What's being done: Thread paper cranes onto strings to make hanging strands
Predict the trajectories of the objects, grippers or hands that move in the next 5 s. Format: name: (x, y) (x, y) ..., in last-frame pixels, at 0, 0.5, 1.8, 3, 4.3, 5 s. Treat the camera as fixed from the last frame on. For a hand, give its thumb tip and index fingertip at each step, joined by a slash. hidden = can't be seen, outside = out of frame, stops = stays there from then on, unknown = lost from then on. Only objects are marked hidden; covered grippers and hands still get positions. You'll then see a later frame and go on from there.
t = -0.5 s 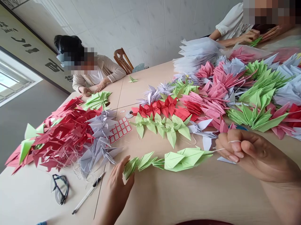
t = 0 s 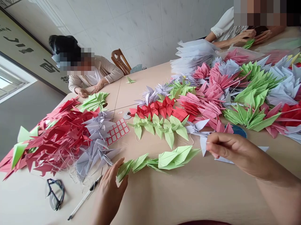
strand of green paper cranes: (160, 162) (164, 158) (167, 165) (165, 163) (164, 166) (155, 169)
left hand: (125, 173)/(124, 160) (144, 165)/(145, 153) (161, 171)/(169, 160) (158, 174)/(160, 149) (144, 174)/(142, 156) (138, 180)/(146, 161)
right hand: (206, 145)/(212, 155) (190, 157)/(181, 153) (185, 160)/(182, 160) (177, 164)/(179, 166) (174, 162)/(173, 156) (157, 171)/(156, 166)

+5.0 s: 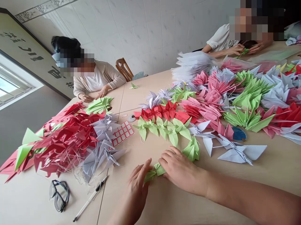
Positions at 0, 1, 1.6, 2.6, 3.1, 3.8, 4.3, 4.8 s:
strand of green paper cranes: (161, 168) (171, 170) (171, 165) (173, 164) (169, 165) (169, 167) (171, 174) (173, 176)
left hand: (145, 180)/(152, 160) (161, 174)/(167, 155) (155, 171)/(160, 157) (174, 181)/(175, 158) (166, 174)/(168, 159) (164, 176)/(167, 167) (174, 184)/(176, 168) (174, 183)/(178, 166)
right hand: (163, 171)/(162, 166) (183, 189)/(172, 163) (181, 170)/(179, 169) (189, 169)/(176, 152) (186, 160)/(179, 157) (187, 168)/(186, 167) (187, 185)/(178, 170) (176, 157)/(175, 160)

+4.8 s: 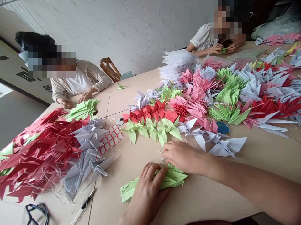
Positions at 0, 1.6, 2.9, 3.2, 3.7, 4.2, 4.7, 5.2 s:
left hand: (167, 186)/(170, 168) (160, 184)/(168, 172) (164, 180)/(162, 163) (165, 182)/(165, 167) (163, 183)/(166, 168) (170, 184)/(167, 166) (167, 183)/(169, 177) (165, 182)/(168, 180)
right hand: (167, 158)/(166, 161) (243, 158)/(236, 145) (191, 162)/(188, 172) (190, 162)/(187, 170) (190, 168)/(187, 178) (189, 171)/(186, 182) (190, 165)/(182, 173) (187, 164)/(177, 171)

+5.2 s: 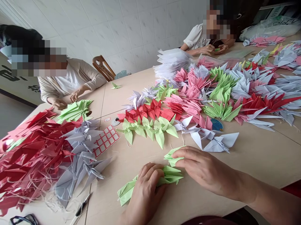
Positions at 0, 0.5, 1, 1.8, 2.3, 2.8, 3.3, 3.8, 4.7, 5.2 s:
strand of green paper cranes: (165, 176) (162, 175) (162, 175) (149, 181) (157, 183) (155, 183) (159, 178) (155, 164) (156, 159) (160, 162)
left hand: (164, 182)/(166, 180) (165, 183)/(161, 177) (165, 181)/(165, 170) (139, 198)/(138, 177) (155, 200)/(154, 172) (154, 204)/(148, 171) (164, 190)/(155, 171) (160, 174)/(153, 158) (144, 160)/(141, 152) (151, 159)/(146, 146)
right hand: (185, 162)/(175, 169) (186, 168)/(184, 175) (186, 176)/(172, 161) (171, 190)/(156, 189) (172, 189)/(157, 184) (172, 195)/(155, 175) (166, 183)/(157, 168) (161, 173)/(152, 157) (159, 180)/(150, 147) (156, 150)/(149, 148)

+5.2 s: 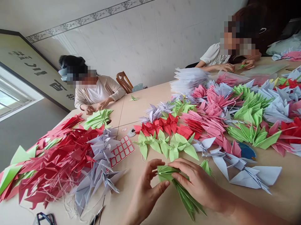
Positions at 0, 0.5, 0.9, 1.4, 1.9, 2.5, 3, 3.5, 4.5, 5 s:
left hand: (169, 180)/(163, 164) (167, 178)/(163, 167) (168, 187)/(161, 165) (166, 184)/(166, 176) (172, 192)/(169, 185) (170, 190)/(171, 187) (169, 189)/(172, 187) (171, 188)/(170, 186) (166, 182)/(164, 178) (157, 175)/(162, 173)
right hand: (175, 170)/(166, 167) (174, 170)/(168, 164) (174, 171)/(171, 168) (176, 169)/(176, 172) (180, 167)/(176, 169) (176, 170)/(174, 164) (174, 177)/(174, 172) (175, 176)/(177, 178) (177, 187)/(176, 191) (177, 189)/(170, 197)

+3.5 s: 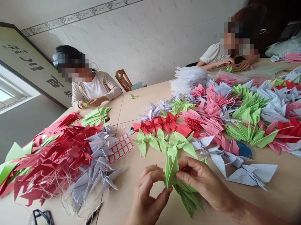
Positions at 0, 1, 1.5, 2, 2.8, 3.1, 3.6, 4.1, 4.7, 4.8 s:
strand of green paper cranes: (178, 184) (176, 181) (172, 183) (170, 178) (172, 181) (172, 181) (170, 183) stops
left hand: (169, 185)/(169, 182) (165, 179)/(163, 175) (155, 172)/(161, 171) (164, 178)/(161, 173) (163, 173)/(165, 178) (164, 175)/(162, 175) (165, 177)/(159, 174) (164, 175)/(158, 173) (166, 177)/(158, 173) (166, 177)/(158, 173)
right hand: (174, 173)/(176, 175) (176, 184)/(174, 188) (176, 186)/(169, 193) (173, 176)/(170, 174) (169, 180)/(178, 186) (171, 180)/(176, 184) (175, 182)/(163, 181) (174, 182)/(162, 179) (175, 184)/(162, 184) (175, 183)/(162, 183)

